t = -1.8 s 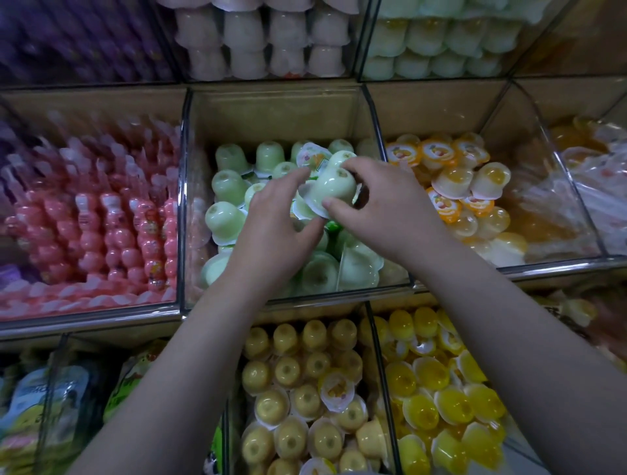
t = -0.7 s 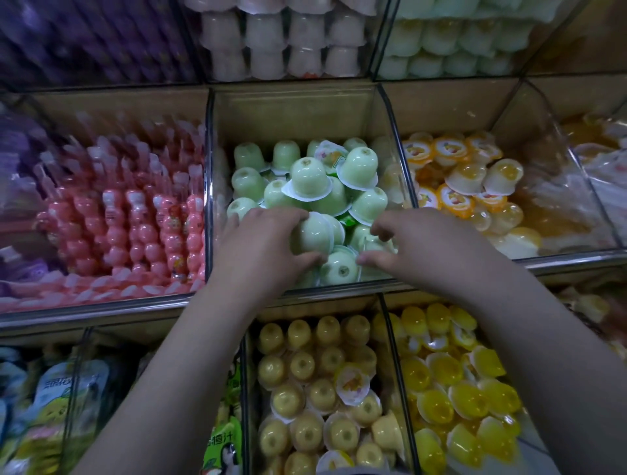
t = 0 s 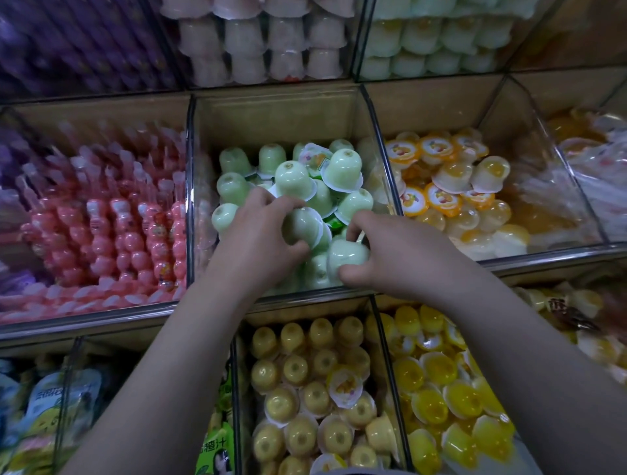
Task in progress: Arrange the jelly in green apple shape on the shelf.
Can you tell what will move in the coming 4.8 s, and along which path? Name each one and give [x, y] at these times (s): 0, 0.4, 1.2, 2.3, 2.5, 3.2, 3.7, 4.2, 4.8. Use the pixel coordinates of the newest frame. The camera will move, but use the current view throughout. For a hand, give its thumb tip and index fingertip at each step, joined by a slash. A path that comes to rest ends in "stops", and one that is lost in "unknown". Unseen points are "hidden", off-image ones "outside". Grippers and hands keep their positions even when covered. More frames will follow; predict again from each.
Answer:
green apple-shaped jelly cup: [305, 227] [294, 215] [300, 220] [318, 190] [330, 188] [342, 203] [341, 217] [341, 217] [340, 223]
green apple-shaped jelly cup: [348, 258] [336, 206] [325, 203] [345, 210] [356, 200] hidden hidden hidden hidden
green apple-shaped jelly cup: [231, 267] [231, 267] [231, 267] [231, 267] [231, 267] [231, 267] [251, 267] [247, 253] [245, 267]
left hand: [304, 240]/[304, 196] [301, 224]/[290, 188] [305, 239]/[296, 188] [321, 185]/[311, 168] [329, 209]/[332, 172] [329, 219]/[339, 172] [270, 284]/[264, 239] [269, 263]/[263, 230] [258, 286]/[268, 235]
right hand: [336, 266]/[348, 236] [326, 221]/[325, 175] [326, 222]/[327, 212] [327, 236]/[337, 174] [340, 214]/[346, 158] [365, 211]/[357, 186] [354, 241]/[353, 235] [356, 257]/[365, 239] [338, 227]/[338, 184]

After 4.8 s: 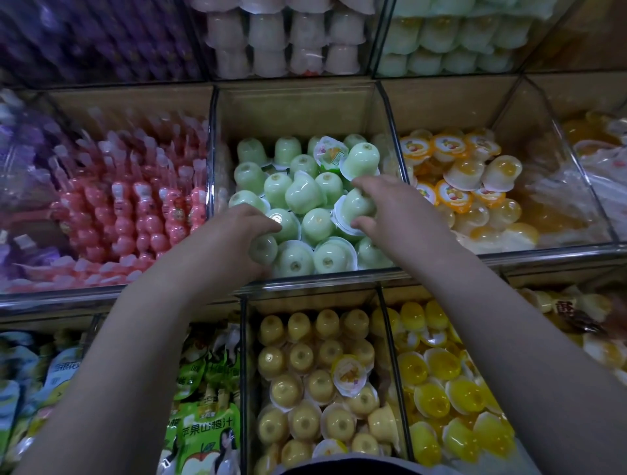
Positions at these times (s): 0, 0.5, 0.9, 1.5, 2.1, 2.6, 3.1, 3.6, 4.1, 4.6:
green apple-shaped jelly cup: [305, 193] [305, 193] [305, 193] [309, 190] [303, 167] [308, 177] [308, 177] [308, 177] [307, 178] [295, 214]
green apple-shaped jelly cup: [355, 209] [351, 208] [340, 214] [355, 212] stops
green apple-shaped jelly cup: [262, 249] [278, 206] [296, 218] [298, 213] [296, 199] [287, 196] [304, 207] [294, 194] [277, 203] [269, 220]
left hand: [271, 270]/[282, 222] [288, 216]/[296, 179] [306, 226]/[312, 187] [308, 229]/[298, 183] [299, 216]/[291, 170] [291, 182]/[286, 156] [297, 178]/[289, 151] [301, 190]/[292, 156] [293, 217]/[286, 174] [253, 228]/[266, 197]
right hand: [351, 217]/[352, 175] [337, 200]/[340, 175] [340, 199]/[328, 175] [322, 198]/[291, 177] [306, 182]/[303, 147] [313, 148]/[309, 134] [374, 154]/[352, 148] [329, 175]/[312, 149] [302, 192]/[306, 159] [289, 222]/[288, 181]

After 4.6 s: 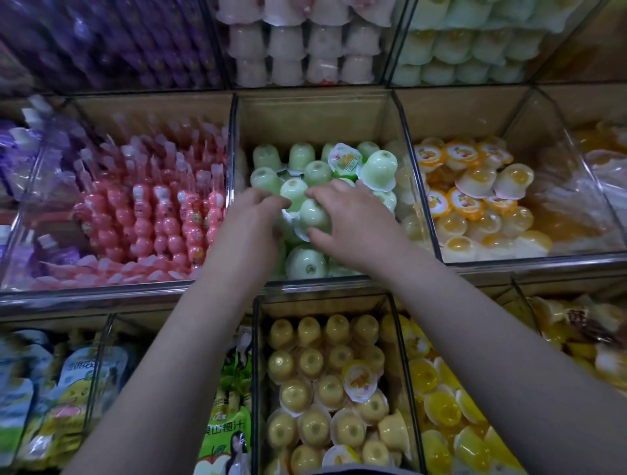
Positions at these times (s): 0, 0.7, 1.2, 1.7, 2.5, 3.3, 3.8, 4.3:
green apple-shaped jelly cup: [312, 217] [311, 214] [318, 221] [312, 224] [304, 214] [311, 229] [296, 236] [316, 221]
green apple-shaped jelly cup: [286, 223] [288, 223] [274, 218] [285, 224] [277, 217] [281, 225] [268, 212] [267, 209]
left hand: [270, 231]/[283, 201] [292, 223]/[288, 184] [244, 242]/[266, 212] [276, 237]/[286, 194] [260, 226]/[279, 172] [269, 223]/[284, 191] [250, 220]/[272, 193] [263, 232]/[281, 230]
right hand: [306, 226]/[305, 186] [299, 215]/[305, 173] [319, 233]/[320, 191] [311, 229]/[313, 191] [296, 224]/[304, 180] [313, 229]/[300, 185] [282, 243]/[288, 208] [301, 227]/[308, 196]

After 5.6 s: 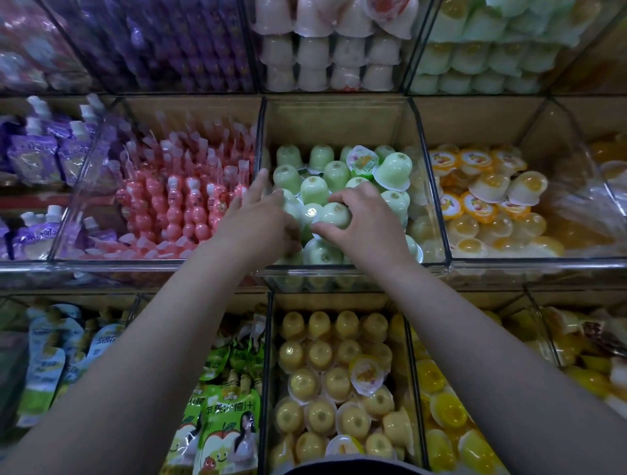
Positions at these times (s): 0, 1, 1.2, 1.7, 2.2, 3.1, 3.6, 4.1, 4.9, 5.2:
green apple-shaped jelly cup: [334, 217] [334, 208] [335, 206] [337, 205] [336, 205] [324, 184] [326, 191] [338, 195] stops
green apple-shaped jelly cup: [292, 211] [289, 213] [289, 207] [294, 208] [292, 209] [291, 211] [296, 212] [278, 217] stops
left hand: [302, 239]/[304, 233] [300, 217]/[283, 202] [292, 220]/[277, 208] [296, 221]/[287, 200] [291, 223]/[286, 216] [272, 223]/[272, 224] [291, 208]/[300, 187] [321, 174]/[322, 162] [450, 166]/[447, 155] [506, 155]/[486, 147]
right hand: [310, 224]/[328, 197] [315, 219]/[330, 184] [318, 215]/[335, 181] [319, 213]/[337, 180] [318, 212]/[338, 179] [326, 201]/[334, 190] [331, 198]/[337, 209] [365, 181]/[355, 170] [549, 170]/[500, 169] [603, 161]/[552, 160]

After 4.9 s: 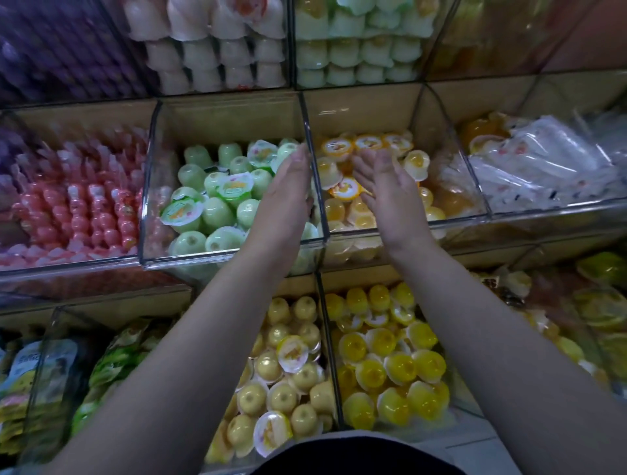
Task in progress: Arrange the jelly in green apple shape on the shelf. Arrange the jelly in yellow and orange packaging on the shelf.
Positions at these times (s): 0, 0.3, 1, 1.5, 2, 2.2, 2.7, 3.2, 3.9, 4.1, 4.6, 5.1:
jelly cup with orange-rimmed lid: hidden hidden hidden hidden hidden hidden hidden [451, 308] [451, 308] [451, 308] [451, 307] [462, 297]
left hand: [296, 150]/[307, 141] [348, 136]/[345, 131] [386, 143]/[372, 141] [419, 166]/[405, 157] [440, 250]/[433, 237] [448, 277]/[440, 261] [467, 292]/[458, 281] [481, 266]/[465, 268] [461, 277]/[452, 288] [464, 283]/[453, 287] [463, 285]/[452, 290] [490, 295]/[475, 281]
right hand: [378, 146]/[357, 149] [429, 134]/[404, 138] [444, 142]/[428, 145] [500, 154]/[461, 158] [538, 246]/[495, 245] [552, 276]/[512, 274] [549, 297]/[508, 295] [524, 276]/[497, 283] [477, 287]/[460, 294] [477, 285]/[461, 294] [474, 289]/[459, 299] [493, 287]/[475, 282]

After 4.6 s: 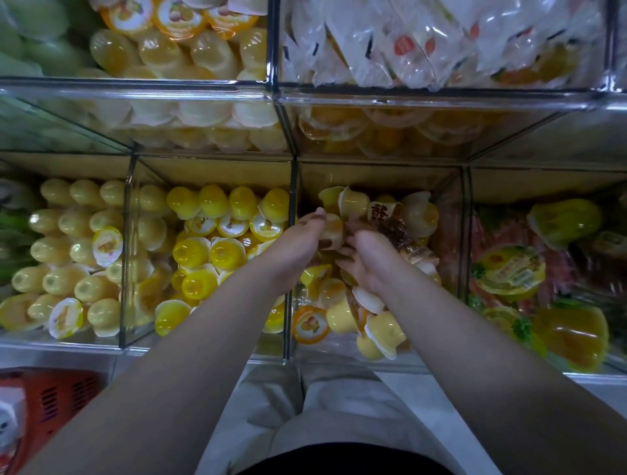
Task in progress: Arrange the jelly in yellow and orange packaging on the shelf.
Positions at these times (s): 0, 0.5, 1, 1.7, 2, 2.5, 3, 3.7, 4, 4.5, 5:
jelly cup with orange-rimmed lid: [331, 231] [326, 222] [291, 203] [154, 74] outside outside outside outside stops
left hand: [323, 208]/[325, 212] [326, 227]/[325, 205] [247, 167]/[272, 204] [73, 44]/[84, 50] outside outside outside outside outside outside [230, 105]/[301, 106]
right hand: [348, 216]/[335, 224] [343, 217]/[328, 206] [282, 192]/[294, 204] [131, 41]/[145, 71] outside outside outside outside outside outside [391, 120]/[341, 117]

